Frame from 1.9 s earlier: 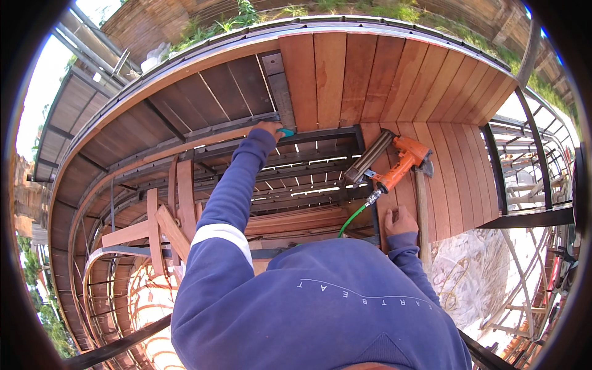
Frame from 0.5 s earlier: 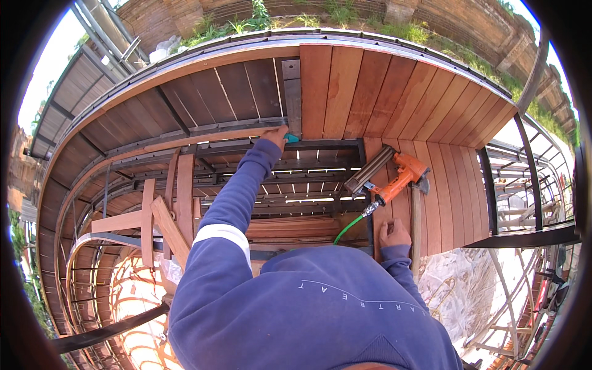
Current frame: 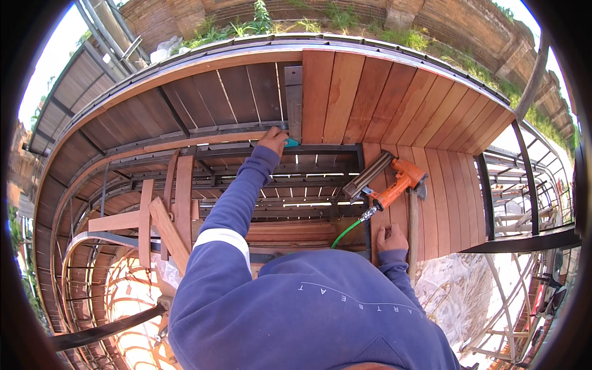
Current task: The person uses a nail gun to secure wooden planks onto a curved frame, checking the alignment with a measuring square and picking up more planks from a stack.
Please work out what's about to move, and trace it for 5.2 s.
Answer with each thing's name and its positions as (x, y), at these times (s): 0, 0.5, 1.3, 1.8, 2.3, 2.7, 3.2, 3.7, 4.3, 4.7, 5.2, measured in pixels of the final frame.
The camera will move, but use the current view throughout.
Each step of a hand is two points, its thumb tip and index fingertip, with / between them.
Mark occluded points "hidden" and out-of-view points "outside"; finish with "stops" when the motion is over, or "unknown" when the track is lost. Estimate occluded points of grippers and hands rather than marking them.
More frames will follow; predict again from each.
steel try square with teal handle: (294, 111) (294, 108) (287, 116) (398, 209) (451, 209) (452, 204) (458, 212) stops
left hand: (285, 143)/(285, 138) (284, 142)/(286, 137) (287, 152)/(287, 146) (360, 248)/(366, 238) (333, 247)/(329, 235) (317, 288)/(308, 281) (354, 305)/(351, 297) (353, 320)/(348, 320) (366, 303)/(353, 299) (356, 304)/(345, 299) (300, 260)/(295, 260)

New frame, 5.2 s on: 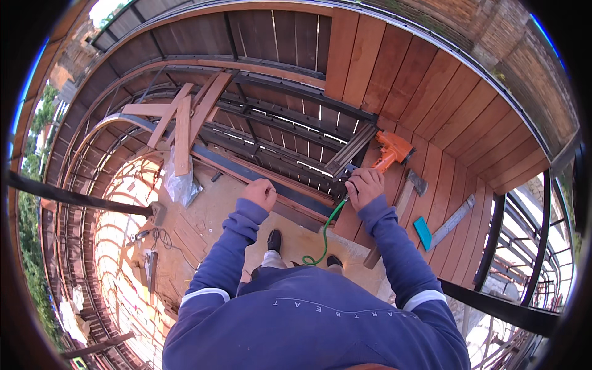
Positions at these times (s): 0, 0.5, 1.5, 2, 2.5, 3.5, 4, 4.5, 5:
orange nail gun: (383, 155) (385, 156) (385, 153) (461, 218) (470, 240) (477, 233) (471, 241) stops
green coiled air hose: (326, 236) (320, 262) (310, 274) (368, 307) (413, 288) (410, 295) (431, 279) stops
left hand: (275, 193)/(271, 193) (284, 179)/(279, 179) (284, 180)/(277, 179) (285, 176)/(277, 177) (276, 173)/(270, 173) (275, 170)/(270, 169) (268, 174)/(268, 171) (231, 284)/(231, 284) (220, 275)/(222, 276)
right hand: (349, 188)/(351, 181) (363, 175)/(367, 171) (374, 173)/(399, 166) (448, 234)/(470, 233) (460, 247)/(474, 248) (460, 239)/(474, 235) (395, 208)/(406, 194) (289, 190)/(295, 179) (288, 177)/(298, 180)

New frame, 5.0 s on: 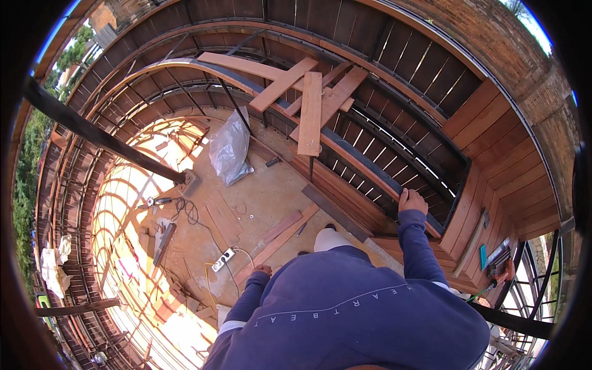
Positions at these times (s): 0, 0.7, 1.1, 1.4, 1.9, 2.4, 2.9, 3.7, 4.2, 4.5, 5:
light tan wooden plank: (311, 113) (314, 108) (315, 110) (320, 114) (460, 203) (465, 220) stops
wide reddish wooden plank: (337, 97) (337, 97) (337, 97) (337, 97) (337, 97) (337, 97) (337, 97) (337, 97) (338, 110) (342, 115) (340, 118)
short reddish wooden plank: (283, 84) (283, 84) (283, 84) (283, 84) (283, 84) (283, 84) (283, 84) (283, 84) (289, 85) (289, 88) (294, 92)
left hand: (270, 266)/(270, 268) (254, 170)/(256, 173) (259, 162)/(259, 165) (266, 147)/(266, 151) (273, 157)/(272, 162) (318, 168)/(316, 171) (353, 215)/(350, 216) (268, 152)/(268, 158) (265, 106)/(271, 112) (273, 115)/(276, 117) (275, 114)/(277, 116)
right hand: (406, 190)/(409, 194) (301, 150)/(321, 130) (298, 150)/(319, 131) (307, 152)/(329, 134) (431, 223)/(451, 225) (423, 228)/(430, 229) (241, 275)/(239, 277) (330, 223)/(336, 222) (335, 131)/(348, 133) (341, 134)/(346, 133) (340, 138)/(345, 137)

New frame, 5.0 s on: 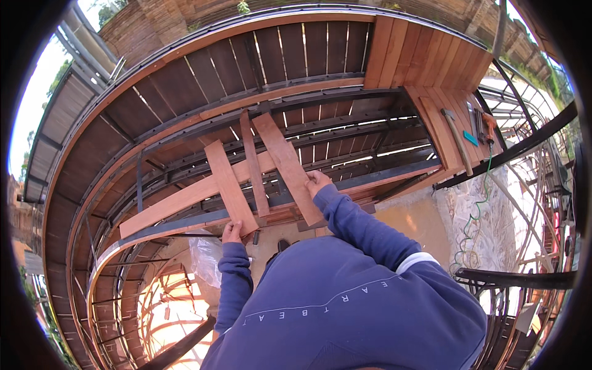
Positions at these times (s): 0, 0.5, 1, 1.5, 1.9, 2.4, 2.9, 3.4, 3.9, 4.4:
wide reddish wooden plank: (289, 168) (400, 130) (421, 122) (417, 116) (431, 129) (425, 132) (422, 131) stops
left hand: (238, 221)/(238, 219) (216, 213)/(206, 206) (273, 210)/(270, 202) (281, 214)/(277, 206) (285, 208)/(284, 201) (296, 203)/(296, 197) (294, 216)/(294, 212) (296, 222)/(297, 218) (273, 230)/(271, 225) (233, 226)/(235, 226)
right hand: (304, 181)/(305, 175) (397, 176)/(413, 159) (417, 155)/(425, 141) (415, 148)/(417, 140) (414, 156)/(419, 147) (426, 171)/(422, 176) (433, 175)/(423, 177) (364, 220)/(363, 220) (345, 214)/(342, 209) (287, 204)/(285, 201)

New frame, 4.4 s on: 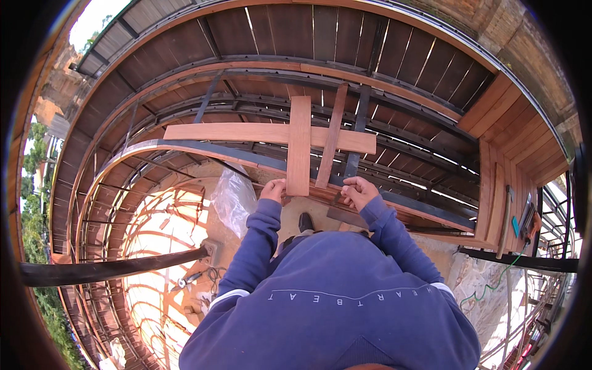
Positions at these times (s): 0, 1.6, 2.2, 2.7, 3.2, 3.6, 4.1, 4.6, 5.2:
short reddish wooden plank: (299, 146) (292, 149) (273, 150) (222, 133) (284, 109) (423, 113) (466, 135) (481, 172) (440, 90)
narrow dark wooden strip: (331, 136) (299, 147) (292, 137) (273, 128) (320, 122) stops
left hand: (282, 180)/(283, 181) (300, 188)/(300, 186) (281, 184)/(280, 176) (245, 170)/(243, 162) (291, 164)/(291, 153) (420, 149)/(425, 136) (473, 99)/(472, 90) (460, 176)/(473, 150) (457, 96)/(457, 87)
right hand: (345, 188)/(344, 184) (330, 186)/(329, 179) (325, 181)/(330, 164) (326, 150)/(321, 134) (335, 181)/(342, 158) (417, 188)/(419, 176) (469, 195)/(468, 189) (508, 171)/(509, 169) (451, 209)/(453, 208)

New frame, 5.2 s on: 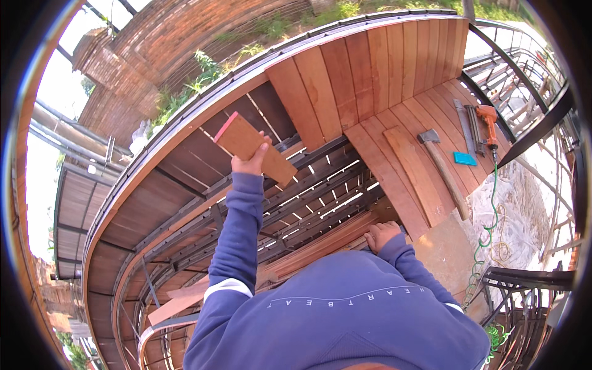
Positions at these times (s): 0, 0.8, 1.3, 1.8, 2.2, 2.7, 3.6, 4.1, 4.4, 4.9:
light tan wooden plank: (417, 175) (417, 175) (417, 175) (417, 175) (417, 175) (417, 175) (411, 163) (375, 135) (303, 108) (292, 97)
short reddish wooden plank: (255, 150) (270, 120) stops
left hand: (265, 146)/(259, 134) (277, 114)/(273, 108) (280, 114)/(274, 109) (250, 86)/(239, 73) (251, 89)/(242, 81) (250, 86)/(242, 78) (251, 85)/(245, 76) stops
right hand: (366, 234)/(370, 228) (365, 235)/(372, 231) (366, 236)/(371, 230) (366, 234)/(372, 230) (366, 234)/(373, 230) (367, 233)/(373, 229) (414, 183)/(426, 166) (368, 154)/(363, 142) (305, 123)/(306, 118) (292, 112)/(296, 106)

